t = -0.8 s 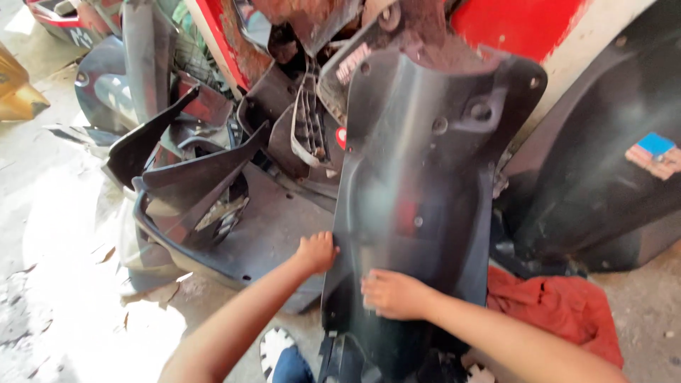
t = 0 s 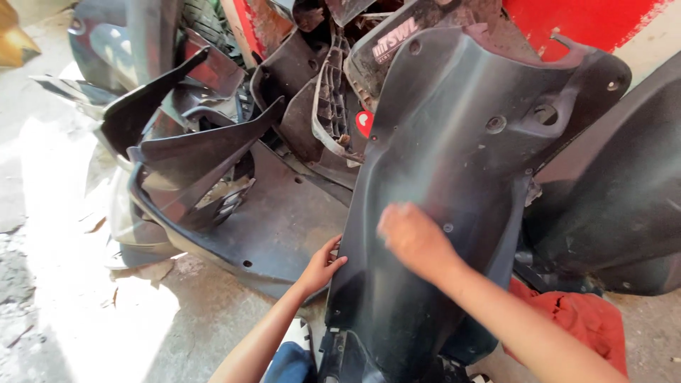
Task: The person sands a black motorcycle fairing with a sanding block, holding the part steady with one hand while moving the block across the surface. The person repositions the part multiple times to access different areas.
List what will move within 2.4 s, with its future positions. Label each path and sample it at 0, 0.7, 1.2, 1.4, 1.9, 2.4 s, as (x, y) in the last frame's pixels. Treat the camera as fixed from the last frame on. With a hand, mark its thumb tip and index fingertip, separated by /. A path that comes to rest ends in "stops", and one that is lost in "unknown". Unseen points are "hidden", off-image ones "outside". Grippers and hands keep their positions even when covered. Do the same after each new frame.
small sanding block: (387, 226) (382, 207) (385, 194) (371, 245) (371, 228) (367, 216)
left hand: (344, 259)/(342, 233) (350, 263)/(346, 238) (350, 262)/(347, 237) (351, 263)/(346, 234) (364, 281)/(353, 235) (354, 270)/(350, 240)
right hand: (392, 251)/(383, 231) (384, 226)/(380, 212) (381, 217)/(377, 200) (377, 257)/(370, 240) (373, 240)/(369, 225) (373, 231)/(364, 214)

